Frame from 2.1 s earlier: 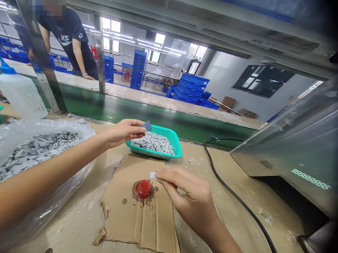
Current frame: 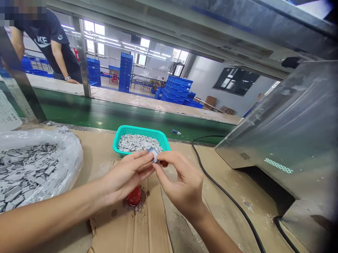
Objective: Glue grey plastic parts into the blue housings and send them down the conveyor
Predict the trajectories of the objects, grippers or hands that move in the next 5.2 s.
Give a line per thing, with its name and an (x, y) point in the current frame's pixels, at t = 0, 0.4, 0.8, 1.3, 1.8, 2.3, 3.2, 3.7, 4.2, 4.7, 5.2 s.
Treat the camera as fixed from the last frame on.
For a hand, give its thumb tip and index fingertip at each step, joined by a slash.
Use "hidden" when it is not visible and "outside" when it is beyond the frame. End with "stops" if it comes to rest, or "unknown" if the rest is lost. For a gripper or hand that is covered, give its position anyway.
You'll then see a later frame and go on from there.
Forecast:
blue housing with grey tip: (152, 153) (126, 128) (112, 110) (116, 120) (102, 117) (102, 117) (102, 117) (102, 117) (102, 117) (102, 117) hidden
small grey plastic part: (155, 157) (146, 140) hidden hidden hidden hidden hidden hidden hidden hidden hidden
blue housing with grey tip: (176, 132) (176, 132) (176, 132) (176, 132) (174, 113) (166, 94) (127, 141) (124, 141) (114, 137) stops
small grey plastic part: hidden hidden hidden hidden hidden hidden (146, 152) (149, 159) (135, 188) (135, 187) (137, 181)
left hand: (155, 153)/(154, 153) (141, 137)/(147, 137) (114, 114)/(116, 120) (117, 122)/(116, 120) (160, 123)/(159, 122) (143, 124)/(145, 127) (145, 145)/(140, 148) (144, 145)/(142, 144) (140, 140)/(143, 139) (140, 141)/(142, 137) (138, 142)/(134, 141)
right hand: (159, 163)/(155, 160) (152, 153)/(154, 139) (151, 148)/(145, 147) (148, 152)/(149, 155) (153, 142)/(151, 144) (153, 138)/(154, 138) (149, 154)/(146, 155) (151, 163)/(149, 163) (142, 188)/(135, 192) (144, 187)/(135, 190) (146, 184)/(136, 186)

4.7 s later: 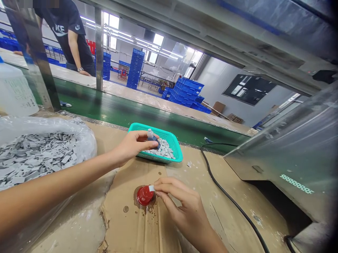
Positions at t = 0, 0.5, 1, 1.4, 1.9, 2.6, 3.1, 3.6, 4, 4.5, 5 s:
blue housing with grey tip: (153, 140) (152, 139) (155, 145) (163, 165) (166, 170) (155, 147) (157, 146) (122, 115) (107, 114) (88, 114) (88, 114)
small grey plastic part: (152, 188) (156, 183) (158, 181) (174, 168) (170, 169) hidden hidden hidden hidden hidden hidden
blue housing with grey tip: (208, 141) (208, 141) (208, 141) (208, 141) (208, 141) (208, 141) (208, 141) (208, 141) (208, 141) (195, 123) (179, 127)
small grey plastic part: hidden hidden hidden hidden hidden hidden hidden hidden (206, 155) (240, 167) (223, 172)
left hand: (159, 143)/(160, 138) (157, 143)/(152, 141) (159, 152)/(152, 144) (165, 172)/(158, 162) (169, 177)/(162, 169) (159, 141)/(166, 145) (166, 147)/(163, 153) (131, 119)/(128, 119) (132, 121)/(131, 112) (160, 128)/(160, 127) unknown
right hand: (161, 190)/(152, 191) (164, 187)/(155, 188) (161, 187)/(155, 187) (179, 173)/(178, 170) (176, 174)/(172, 172) (173, 175)/(178, 154) (159, 144)/(160, 147) (179, 140)/(178, 140) (206, 156)/(205, 151) (247, 170)/(249, 160) (226, 173)/(227, 167)

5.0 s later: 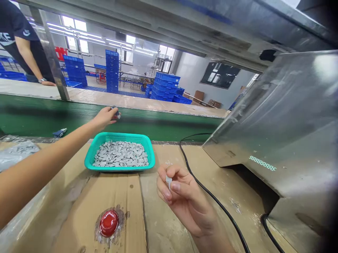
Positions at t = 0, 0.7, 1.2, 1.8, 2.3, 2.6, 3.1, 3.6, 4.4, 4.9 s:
blue housing with grey tip: (116, 137) hidden outside outside (45, 192) (47, 194) (51, 200) (58, 196) (63, 195) (73, 194)
small grey plastic part: (169, 182) (122, 193) (104, 217) (103, 219) (107, 226) outside (106, 252) (113, 250) (118, 249) (120, 242)
right hand: (171, 184)/(172, 176) (121, 200)/(121, 187) (112, 217)/(103, 226) (111, 219)/(100, 227) (110, 212)/(97, 221) (124, 207)/(114, 212) (110, 252)/(111, 252) (125, 250)/(118, 238) (126, 243)/(121, 246) (129, 240)/(124, 239)

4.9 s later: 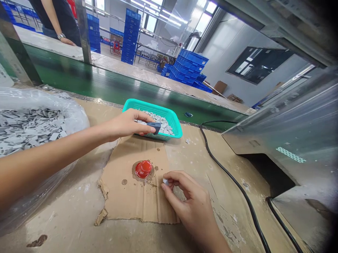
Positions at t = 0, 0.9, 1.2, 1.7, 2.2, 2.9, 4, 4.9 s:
blue housing with grey tip: (153, 128) (156, 131) (153, 129) (153, 131) (152, 130) (147, 113) (142, 107) (117, 127)
small grey plastic part: (165, 181) (167, 179) (168, 178) (168, 177) (170, 177) (186, 178) (179, 170) (187, 156)
blue housing with grey tip: (189, 115) (189, 115) (189, 115) hidden hidden hidden hidden (128, 94)
left hand: (157, 130)/(156, 129) (159, 133)/(159, 132) (157, 132)/(156, 130) (156, 134)/(154, 131) (156, 133)/(152, 130) (150, 119)/(146, 114) (144, 113)/(142, 108) (131, 97)/(130, 94)
right hand: (168, 184)/(164, 182) (170, 183)/(165, 180) (171, 182)/(166, 180) (171, 182)/(166, 178) (171, 181)/(169, 177) (185, 178)/(185, 178) (180, 173)/(177, 167) (189, 157)/(187, 154)

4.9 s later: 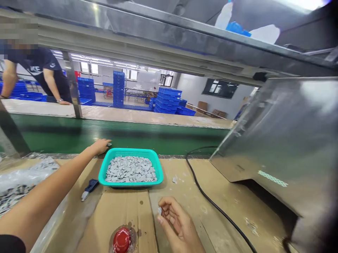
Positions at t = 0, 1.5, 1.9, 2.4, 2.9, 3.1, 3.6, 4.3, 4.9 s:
small grey plastic part: (160, 210) (139, 235) (140, 247) (142, 210) (181, 208) stops
blue housing with grey tip: (108, 144) (77, 169) (77, 169) (77, 169) (77, 169) (77, 169) (79, 165) (93, 162) (110, 184)
left hand: (112, 144)/(111, 141) (137, 241)/outside outside (145, 218)/(139, 232) (186, 202)/(181, 204) (167, 183)/(164, 187) (78, 172)/(85, 158) (103, 154)/(106, 151) (127, 192)/(127, 191)
right hand: (160, 213)/(159, 208) outside/(140, 239) outside (183, 239)/outside outside outside (191, 230)/(199, 239) (131, 164)/(132, 163) (127, 189)/(119, 182)

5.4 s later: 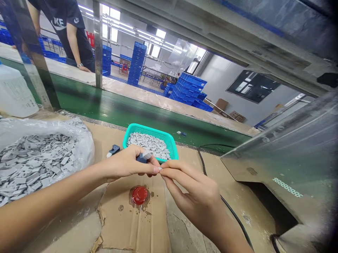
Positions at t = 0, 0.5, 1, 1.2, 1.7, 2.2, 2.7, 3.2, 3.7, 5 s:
blue housing with grey tip: (144, 157) (135, 147) (140, 148) (134, 147) (130, 145) (151, 156) (153, 160) (142, 138) hidden (89, 108)
small grey plastic part: (160, 169) (145, 189) (145, 188) (154, 181) (148, 186) (167, 163) (157, 161) hidden hidden hidden
blue housing with grey tip: (182, 134) (182, 134) (182, 134) (182, 134) (182, 134) (182, 134) (182, 134) (182, 134) (182, 134) (130, 179)
left hand: (162, 170)/(157, 175) (141, 143)/(147, 138) (145, 141)/(147, 139) (144, 137)/(144, 143) (140, 135)/(144, 137) (152, 160)/(152, 152) (154, 166)/(148, 156) (141, 135)/(147, 134) (117, 112)/(119, 109) (152, 182)/(146, 185)
right hand: (171, 174)/(158, 175) (152, 192)/(145, 193) (153, 190)/(146, 193) (158, 186)/(153, 186) (155, 188)/(148, 191) (170, 168)/(168, 164) (162, 167)/(157, 166) (162, 155)/(157, 142) (159, 147)/(159, 144) (155, 180)/(153, 179)

